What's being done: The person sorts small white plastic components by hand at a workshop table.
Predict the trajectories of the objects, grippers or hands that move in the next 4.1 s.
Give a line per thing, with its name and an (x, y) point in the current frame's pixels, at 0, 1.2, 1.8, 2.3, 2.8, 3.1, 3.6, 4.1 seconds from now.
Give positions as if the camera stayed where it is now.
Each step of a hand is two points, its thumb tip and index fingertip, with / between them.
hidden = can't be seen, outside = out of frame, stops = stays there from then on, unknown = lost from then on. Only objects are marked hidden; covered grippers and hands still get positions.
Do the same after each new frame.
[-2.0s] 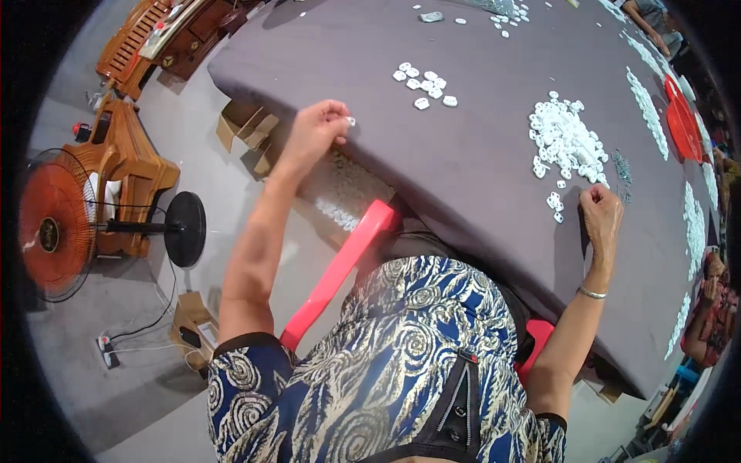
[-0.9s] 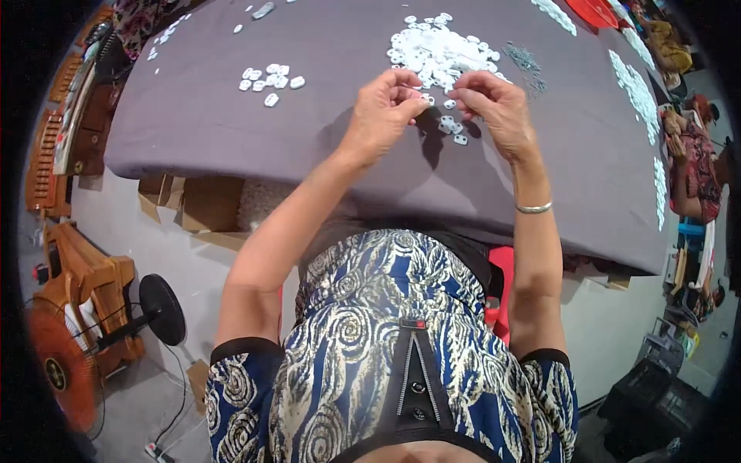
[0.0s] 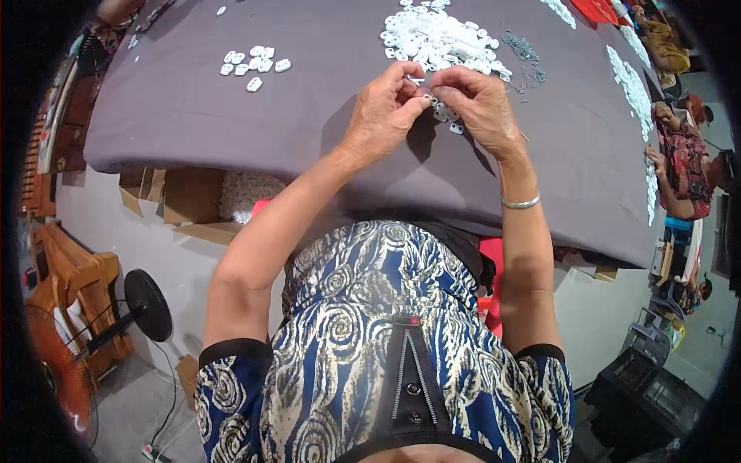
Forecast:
white plastic base piece: (428, 98) (427, 99) (429, 101) (426, 101) (423, 93) (422, 91) (412, 88) (414, 88)
left hand: (424, 101)/(421, 76) (421, 98)/(410, 75) (424, 101)/(415, 77) (422, 100)/(411, 75) (421, 95)/(407, 70) (421, 91)/(411, 65) (408, 88)/(399, 64) (409, 88)/(399, 69)
right hand: (437, 90)/(432, 87) (439, 91)/(433, 86) (438, 93)/(434, 90) (437, 92)/(437, 87) (436, 95)/(437, 94) (435, 91)/(434, 92) (450, 110)/(453, 102) (461, 90)/(463, 85)

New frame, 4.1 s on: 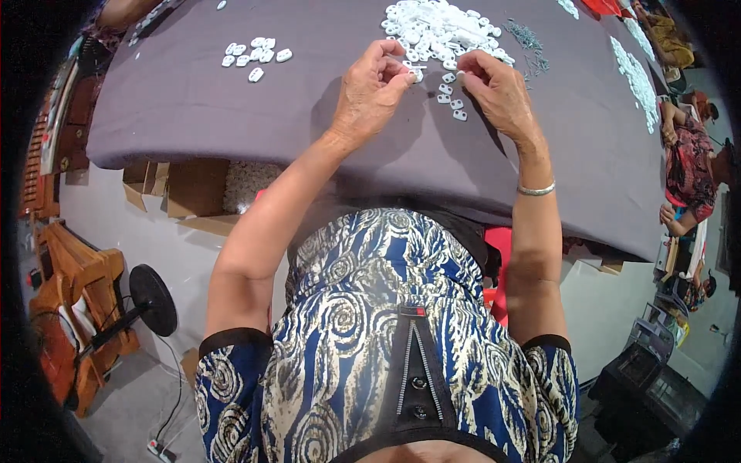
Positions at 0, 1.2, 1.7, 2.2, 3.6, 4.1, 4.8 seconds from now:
white plastic base piece: (417, 75) (393, 56) (393, 56) (406, 63) (415, 68) (419, 78) (421, 81)
white plastic cover piece: hidden hidden (418, 68) (429, 66) (434, 62) (426, 61) (418, 61)
left hand: (411, 75)/(401, 57) (387, 57)/(375, 40) (388, 56)/(376, 40) (401, 62)/(392, 43) (410, 68)/(404, 48) (411, 78)/(411, 55) (415, 81)/(413, 54)
right hand: (464, 77)/(466, 72) (423, 70)/(424, 64) (421, 73)/(422, 62) (433, 65)/(424, 59) (437, 56)/(430, 55) (434, 59)/(425, 55) (431, 61)/(424, 57)

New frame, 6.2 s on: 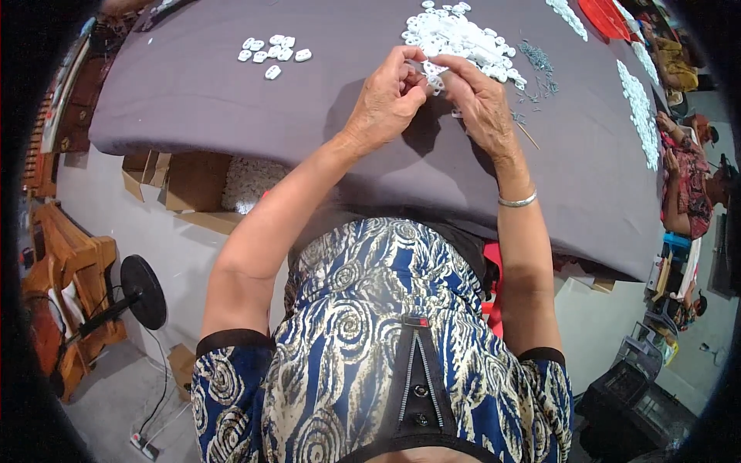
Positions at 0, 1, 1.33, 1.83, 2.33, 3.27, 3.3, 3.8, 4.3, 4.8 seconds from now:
white plastic base piece: (434, 87) (438, 90) (436, 91) (425, 90) (400, 102) hidden hidden hidden hidden (309, 38)
white plastic cover piece: (431, 69) (433, 80) (429, 81) (423, 79) (401, 100) hidden hidden hidden hidden (309, 36)
left hand: (425, 87)/(423, 62) (430, 90)/(432, 67) (433, 88)/(431, 62) (427, 86)/(434, 69) (389, 62)/(431, 82) (368, 57)/(412, 77) (368, 56)/(413, 76) (412, 72)/(414, 73) (317, 26)/(311, 23) (415, 73)/(414, 68)
right hand: (445, 80)/(438, 71) (437, 100)/(436, 81) (430, 102)/(434, 79) (421, 100)/(436, 99) (391, 111)/(406, 109) (390, 114)/(395, 102) (390, 115)/(395, 103) (406, 95)/(423, 91) (495, 81)/(493, 80) (462, 92)/(472, 92)

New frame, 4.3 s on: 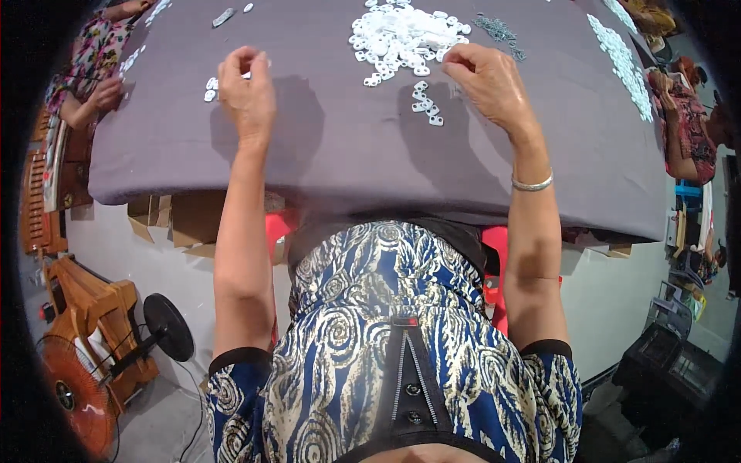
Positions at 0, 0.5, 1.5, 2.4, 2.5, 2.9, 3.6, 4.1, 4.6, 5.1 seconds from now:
white plastic base piece: (420, 86) (417, 88) (388, 82) (381, 79) (376, 78) (375, 86) (375, 83) (377, 81) (380, 88) (384, 88)
left hand: (265, 54)/(261, 52) (365, 76)/(364, 71) (382, 89)/(380, 66) (373, 75)/(371, 62) (370, 74)/(369, 64) (371, 79)/(379, 73) (368, 78)/(364, 64) (370, 82)/(358, 56) (379, 89)/(370, 64) (382, 90)/(373, 67)
right hand: (451, 63)/(450, 62) (422, 82)/(434, 80) (396, 73)/(396, 80) (389, 77)/(387, 78) (391, 75)/(390, 77) (387, 80)/(391, 78) (386, 78)/(387, 72) (382, 79)/(382, 82) (453, 82)/(452, 77) (435, 69)/(440, 69)

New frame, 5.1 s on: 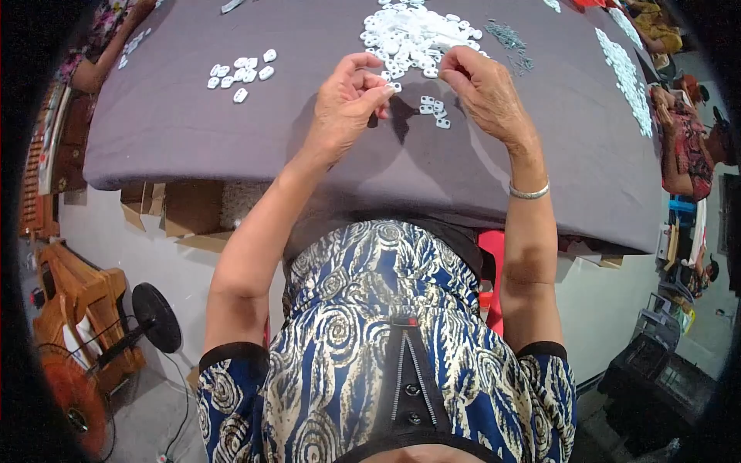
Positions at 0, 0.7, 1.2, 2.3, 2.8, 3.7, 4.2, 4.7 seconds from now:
white plastic base piece: (395, 87) (408, 97) (409, 99) (410, 101) (410, 100) (401, 97) (396, 85) (395, 86)
left hand: (392, 88)/(384, 64) (398, 99)/(394, 72) (400, 99)/(398, 74) (404, 101)/(397, 73) (403, 101)/(398, 74) (398, 95)/(384, 79) (388, 85)/(372, 68) (388, 84)/(378, 61)
right hand: (447, 72)/(452, 72) (406, 78)/(404, 84) (404, 79)/(403, 88) (407, 81)/(406, 92) (404, 81)/(405, 91) (405, 87)/(410, 94) (413, 66)/(407, 84) (402, 84)/(404, 96)

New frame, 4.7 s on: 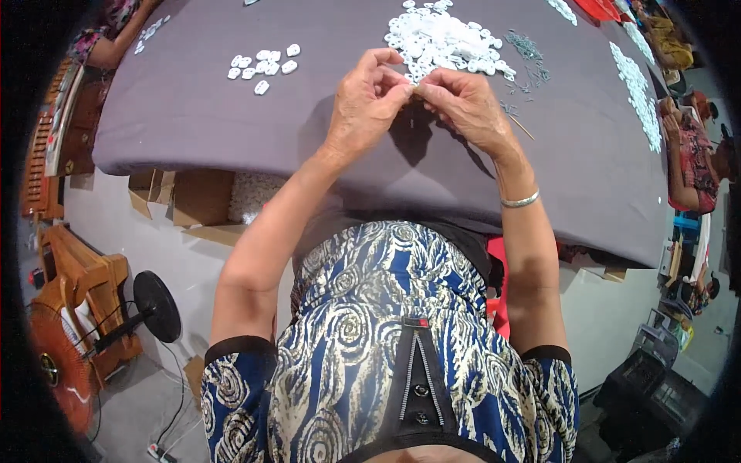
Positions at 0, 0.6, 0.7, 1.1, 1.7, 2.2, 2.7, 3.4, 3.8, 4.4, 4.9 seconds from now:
white plastic base piece: (415, 88) (406, 81) (404, 82) (398, 78) (402, 76) (380, 63) (391, 71) (404, 79) (404, 78) (405, 80) (424, 100)
white plastic cover piece: hidden (451, 77) (451, 77) (451, 77) (451, 77) (451, 77) (452, 77) (446, 86) (437, 86) (434, 86) (430, 81)
left hand: (408, 86)/(399, 63) (400, 80)/(386, 61) (400, 81)/(387, 61) (392, 76)/(378, 60) (393, 72)/(379, 54) (375, 63)/(360, 49) (385, 70)/(372, 53) (396, 77)/(386, 62) (396, 77)/(387, 63) (397, 79)/(388, 65) (415, 98)/(411, 79)
right hand: (423, 87)/(423, 98) (467, 100)/(472, 98) (461, 105)/(468, 104) (433, 119)/(437, 118) (287, 301)/(286, 296) (386, 131)/(385, 125) (459, 73)/(463, 72) (447, 89)/(450, 79) (459, 79)/(456, 73) (437, 91)/(442, 84) (438, 81)/(433, 79)

